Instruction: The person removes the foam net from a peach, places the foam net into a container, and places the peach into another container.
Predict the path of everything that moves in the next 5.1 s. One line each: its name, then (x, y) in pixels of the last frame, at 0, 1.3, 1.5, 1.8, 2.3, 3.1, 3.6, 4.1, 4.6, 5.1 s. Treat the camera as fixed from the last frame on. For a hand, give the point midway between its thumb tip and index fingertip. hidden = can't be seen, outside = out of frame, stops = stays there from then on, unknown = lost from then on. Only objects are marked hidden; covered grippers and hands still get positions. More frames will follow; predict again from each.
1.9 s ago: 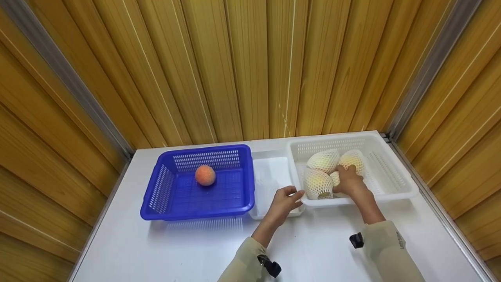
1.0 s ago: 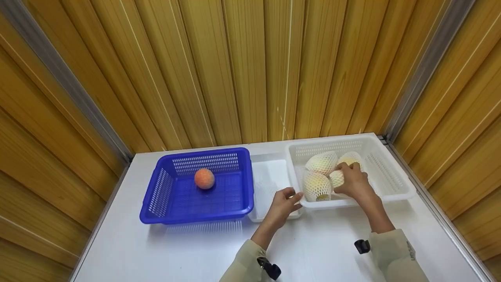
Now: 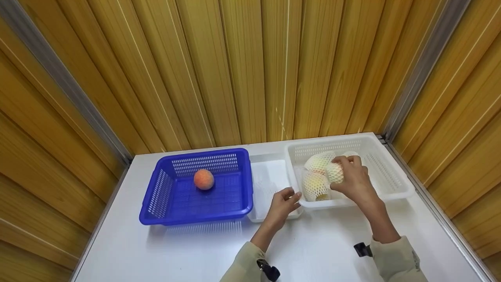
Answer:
pale yellow peach: (336, 172) (321, 186) (319, 189) (313, 195) (299, 212) (281, 233) (278, 229) (277, 229) (279, 233) (271, 234)
white foam net: (335, 172) (320, 186) (318, 189) (312, 195) (298, 212) (280, 233) (277, 229) (276, 229) (278, 233) (271, 234)
left hand: (306, 195) (298, 196) (296, 197) (292, 199) (284, 204) (268, 214) (268, 220) (267, 220) (267, 224) (261, 229)
right hand: (338, 176) (324, 189) (321, 192) (315, 199) (302, 215) (282, 237) stops

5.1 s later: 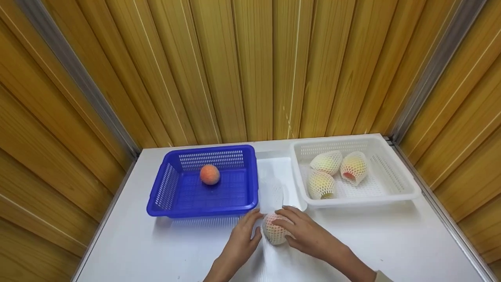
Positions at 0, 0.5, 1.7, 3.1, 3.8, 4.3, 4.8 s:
pale yellow peach: (276, 230) (278, 228) (267, 234) (276, 204) (284, 189) (282, 188) (279, 190)
white foam net: (275, 230) (277, 228) (266, 235) (275, 205) (283, 190) (282, 189) (278, 191)
left hand: (265, 224) (260, 230) (258, 229) (252, 226) (268, 216) (272, 202) (268, 196)
right hand: (284, 233) (279, 229) (265, 240) (273, 205) (283, 185) stops

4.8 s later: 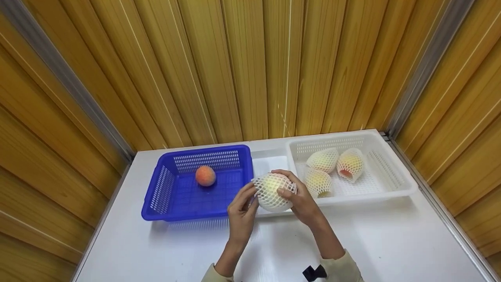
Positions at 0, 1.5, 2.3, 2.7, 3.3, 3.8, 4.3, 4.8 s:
pale yellow peach: (275, 190) (267, 196) (266, 199) (266, 201) (264, 203) (253, 203) (242, 199) (234, 199)
white foam net: (274, 192) (271, 198) (272, 200) (272, 202) (278, 200) (282, 199) (287, 193) (289, 189)
left hand: (264, 197) (270, 201) (271, 203) (271, 206) (270, 208) (262, 207) (250, 202) (242, 203)
right hand: (280, 183) (276, 190) (277, 195) (278, 199) (284, 196) (293, 195) (300, 189) (303, 186)

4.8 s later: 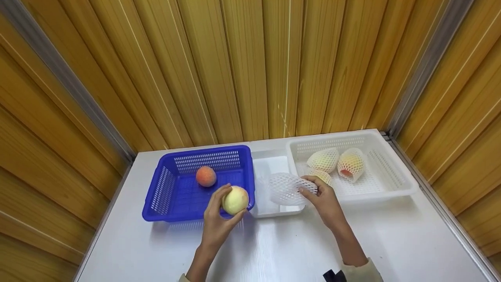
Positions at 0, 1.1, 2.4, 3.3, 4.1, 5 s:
pale yellow peach: (235, 200) (219, 193) (209, 187) (207, 184) (204, 182) (205, 188)
white foam net: (290, 189) (290, 178) (271, 162) (257, 156) (262, 160) (262, 165)
left hand: (243, 204) (226, 195) (216, 189) (215, 186) (212, 184) (212, 189)
right hand: (303, 186) (307, 178) (278, 164) (262, 158) (260, 181) (267, 174)

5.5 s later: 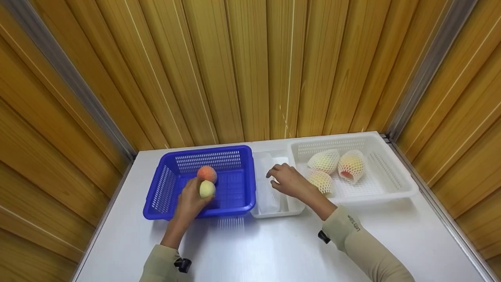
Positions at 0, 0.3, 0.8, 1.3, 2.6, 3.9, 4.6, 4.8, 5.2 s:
pale yellow peach: (206, 190) (206, 192) (207, 192) (206, 196) hidden (199, 203) stops
left hand: (212, 190) (213, 192) (214, 194) (214, 196) (216, 195) (254, 193) (269, 191) (278, 194) (289, 198)
right hand: (273, 182) (274, 185) (274, 190) (271, 191) (285, 179) (314, 171) unknown

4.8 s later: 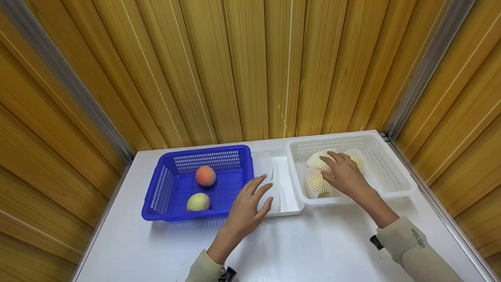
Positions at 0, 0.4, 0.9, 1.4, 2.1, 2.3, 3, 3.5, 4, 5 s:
red-yellow peach in foam net: (354, 161) (354, 161) (354, 161) (354, 161) (354, 161) (354, 161) (348, 164) (346, 164) (354, 159) (326, 146)
left hand: (277, 194) (288, 198) (299, 196) (304, 190) (307, 191) (307, 191) (307, 191) (307, 191) (307, 191) (301, 192)
right hand: (327, 167) (334, 165) (348, 159) (357, 154) (365, 148) (364, 151) (353, 159) (348, 160) (358, 155) (335, 149)

